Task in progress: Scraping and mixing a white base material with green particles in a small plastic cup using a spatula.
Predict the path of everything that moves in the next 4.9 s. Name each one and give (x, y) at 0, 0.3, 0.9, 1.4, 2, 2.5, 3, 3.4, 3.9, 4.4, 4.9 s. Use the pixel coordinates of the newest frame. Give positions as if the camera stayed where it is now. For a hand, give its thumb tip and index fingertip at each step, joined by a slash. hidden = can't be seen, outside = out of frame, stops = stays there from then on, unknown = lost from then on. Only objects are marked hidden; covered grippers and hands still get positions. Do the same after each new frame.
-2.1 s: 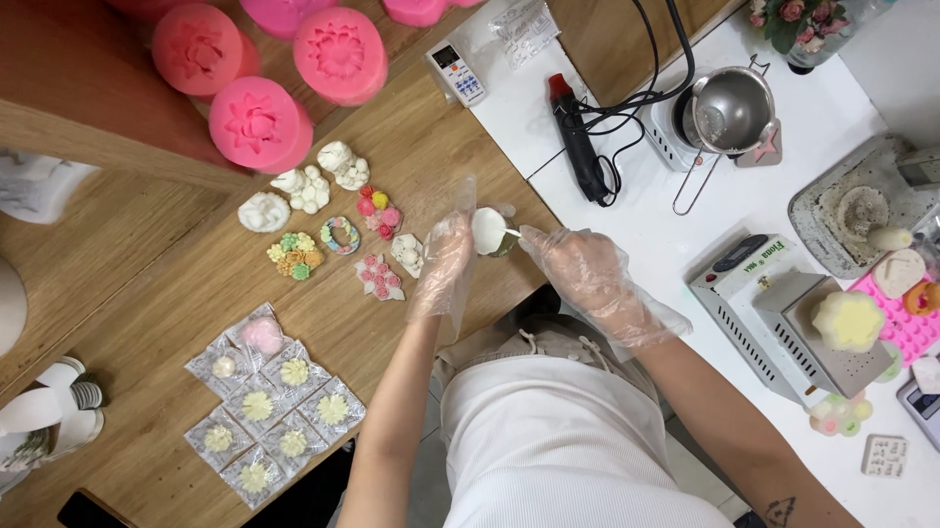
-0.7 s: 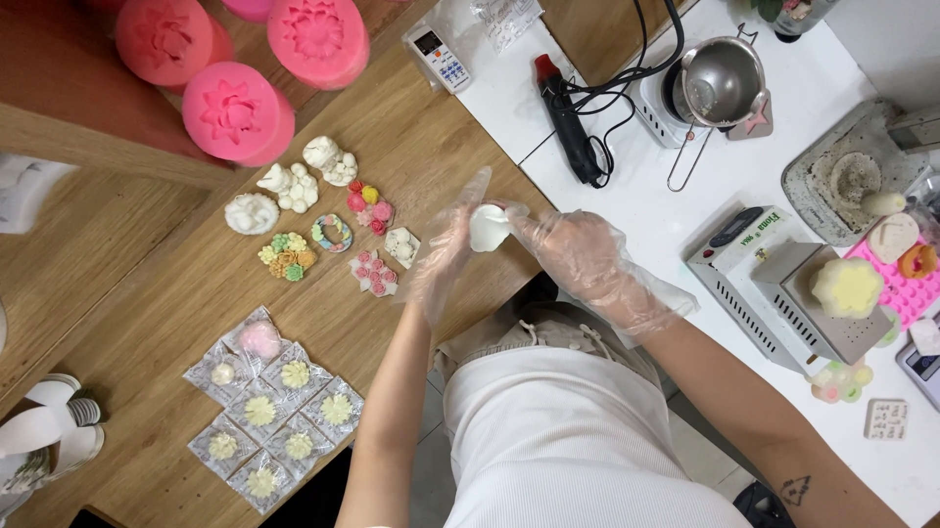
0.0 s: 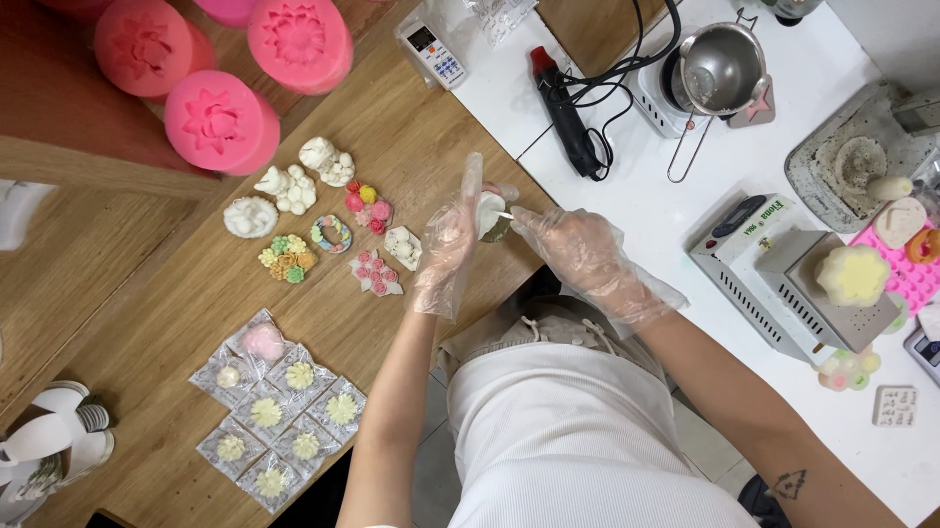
small yellow-handled spatula: (515, 219) (513, 228) (515, 227) (498, 240) (496, 237) (491, 237) (498, 235) (493, 244) (498, 239) stops
left hand: (474, 205)/(477, 160) (480, 202)/(486, 158) (476, 212)/(490, 165) (466, 209)/(463, 166) (461, 194)/(467, 174) (460, 195)/(456, 165) (459, 199)/(450, 166) (458, 197)/(450, 164) (459, 196)/(453, 163) (467, 202)/(459, 168) (471, 219)/(468, 171)
right hand: (521, 232)/(519, 214) (521, 241)/(518, 224) (529, 236)/(518, 219) (506, 249)/(505, 237) (507, 246)/(505, 236) (499, 248)/(498, 235) (505, 246)/(503, 233) (501, 258)/(498, 240) (505, 249)/(505, 240) stops

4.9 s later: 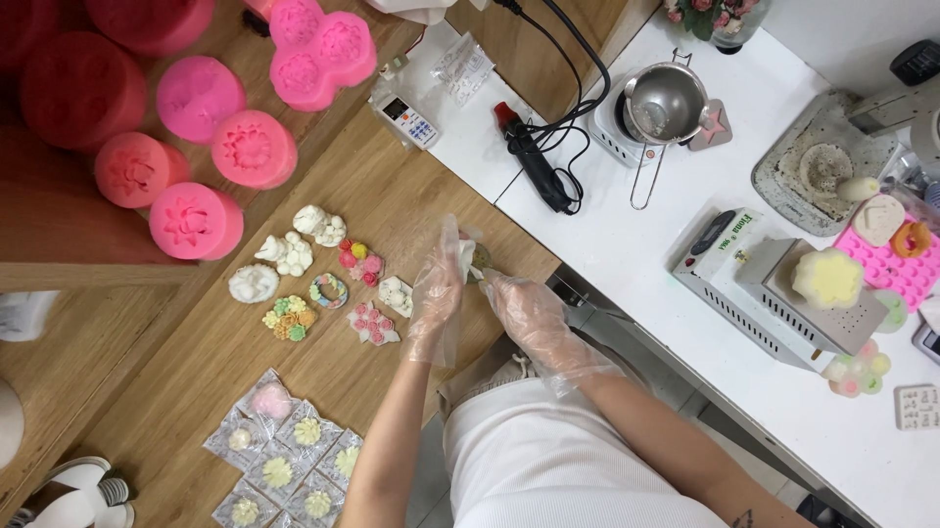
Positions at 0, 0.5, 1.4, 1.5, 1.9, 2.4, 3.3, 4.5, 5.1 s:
small yellow-handled spatula: (483, 277) (495, 267) (494, 263) (496, 269) (497, 247) (500, 248) (497, 263) (510, 260) (507, 256)
left hand: (456, 263)/(449, 220) (465, 234)/(476, 222) (466, 244)/(476, 208) (465, 236)/(476, 206) (459, 237)/(467, 210) (459, 227)/(474, 212) (462, 238)/(469, 219) (455, 227)/(461, 229) (455, 234)/(461, 206)
right hand: (489, 288)/(487, 278) (506, 277)/(500, 263) (503, 273)/(494, 257) (506, 279)/(497, 263) (506, 259)/(498, 242) (508, 260)/(500, 244) (505, 275)/(497, 258) (524, 270)/(512, 254) (517, 266)/(505, 252)

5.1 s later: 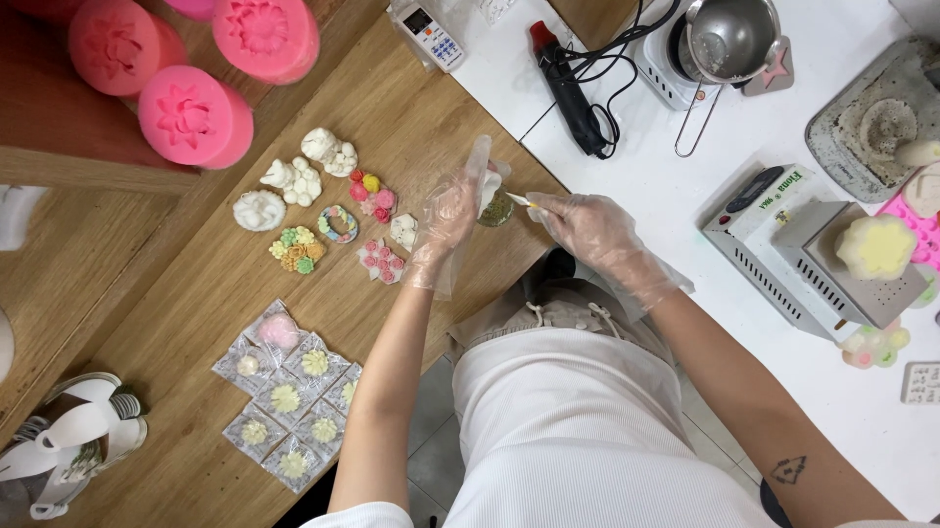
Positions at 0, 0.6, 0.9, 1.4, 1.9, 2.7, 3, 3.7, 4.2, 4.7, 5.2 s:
small yellow-handled spatula: (530, 204) (533, 211) (539, 214) (537, 195) (526, 204) (524, 193) (525, 196) (537, 192) (554, 190) (543, 172) (536, 183)
left hand: (477, 176)/(484, 145) (486, 169)/(491, 150) (481, 166)/(489, 169) (471, 171)/(474, 137) (475, 172)/(489, 156) (475, 159)/(499, 158) (482, 171)/(499, 158) (474, 161)/(491, 164) (462, 178)/(464, 146) (449, 160)/(504, 165) (454, 174)/(482, 163)
right hand: (541, 216)/(529, 199) (542, 213)/(548, 212) (551, 217)/(557, 216) (537, 208)/(537, 196) (533, 215)/(535, 203) (529, 202)/(532, 189) (532, 205)/(537, 193) (544, 201)/(546, 189) (560, 198)/(563, 190) (562, 188)/(546, 167) (547, 197)/(536, 175)

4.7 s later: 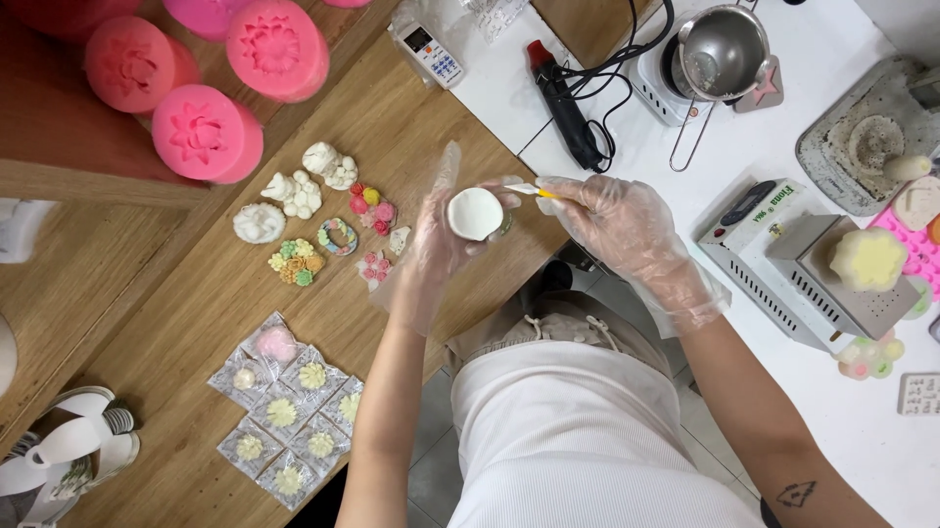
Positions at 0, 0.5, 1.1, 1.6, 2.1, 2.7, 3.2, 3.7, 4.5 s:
small white plastic cup: (474, 214) (476, 217) (461, 188) (452, 181) (461, 189) (499, 176) (470, 210) (482, 199) (482, 207)
small yellow-handled spatula: (540, 192) (534, 203) (494, 245) (448, 281) (537, 200) (538, 141) (534, 165) (514, 202) (512, 215)
left hand: (448, 180)/(501, 185) (453, 193)/(479, 182) (403, 172)/(449, 148) (388, 164)/(433, 131) (387, 168)/(457, 138) (413, 180)/(479, 147) (420, 164)/(492, 164) (461, 158)/(494, 165) (476, 171)/(497, 175)
right hand: (559, 207)/(544, 187) (545, 217)/(533, 195) (458, 304)/(500, 257) (439, 298)/(457, 292) (480, 252)/(506, 235) (483, 212)/(521, 165) (536, 177)/(535, 195) (532, 220)/(536, 209) (529, 228)/(529, 211)

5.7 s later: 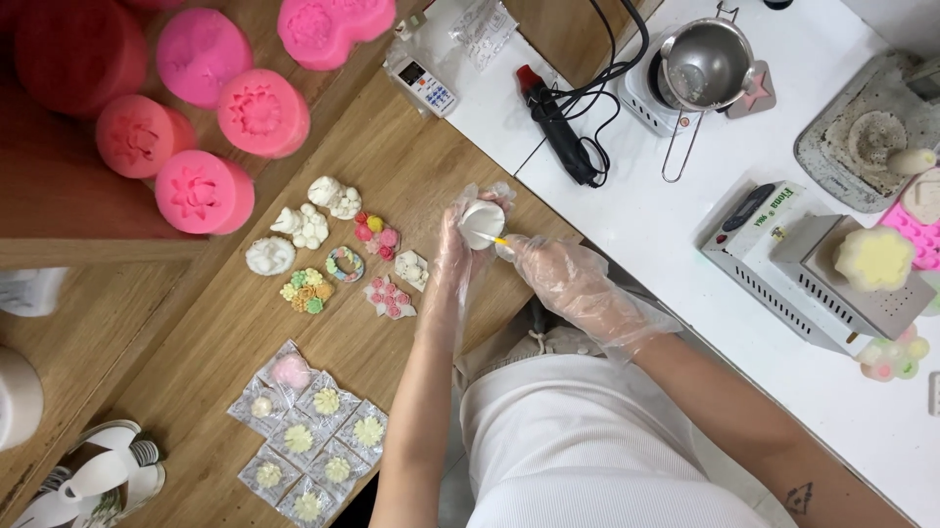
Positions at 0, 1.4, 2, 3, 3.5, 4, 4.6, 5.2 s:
small white plastic cup: (482, 224) (493, 221) (487, 221) (490, 215) (488, 211) (487, 205) (488, 203) (461, 220)
small yellow-handled spatula: (498, 241) (516, 223) (506, 227) (516, 231) (513, 230) (512, 225) (507, 243) (522, 231)
left hand: (454, 198)/(490, 198) (484, 183)/(499, 201) (466, 172)/(495, 200) (491, 238)/(483, 173) (468, 177)/(486, 193) (472, 177)/(478, 178) (451, 163)/(486, 187) (410, 185)/(451, 200)
right hand: (517, 255)/(517, 250) (539, 241)/(523, 219) (538, 238)/(515, 211) (540, 240)/(528, 226) (537, 241)/(530, 225) (526, 238)/(521, 228) (520, 250)/(504, 258) (529, 241)/(522, 232)

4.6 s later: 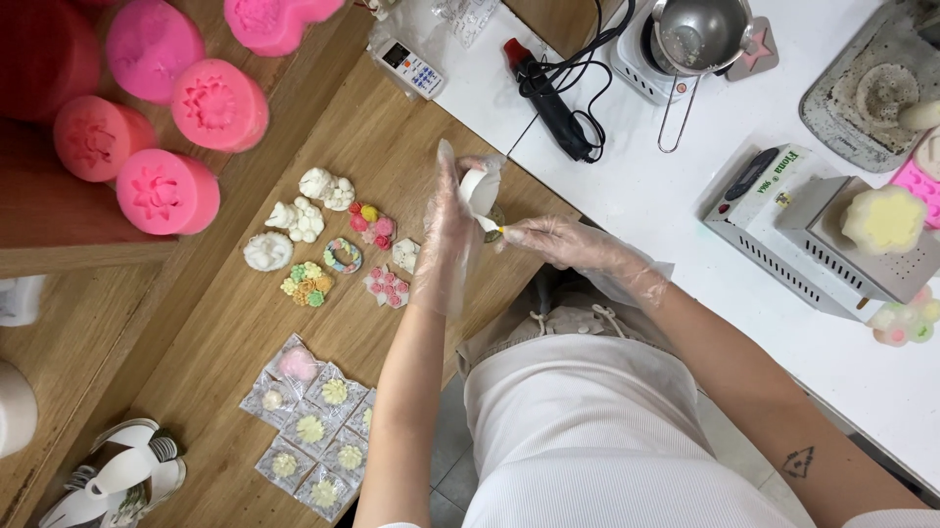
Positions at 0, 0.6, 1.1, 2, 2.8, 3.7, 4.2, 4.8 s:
small white plastic cup: (479, 189) (453, 208) stops
small yellow-handled spatula: (501, 229) (515, 216) (512, 218) (526, 216) (536, 213) (519, 230) (531, 227) (512, 226)
left hand: (438, 150)/(476, 173) (399, 175)/(441, 187) (406, 184)/(449, 193) (407, 183)/(450, 193) (407, 181)/(452, 190) (405, 178)/(451, 184) stops
right hand: (514, 235)/(498, 244) (522, 226)/(515, 217) (526, 227)/(515, 216) (537, 229)/(532, 216) (550, 225)/(534, 202) (531, 242)/(519, 224) (542, 239)/(538, 252) (517, 234)/(518, 231)

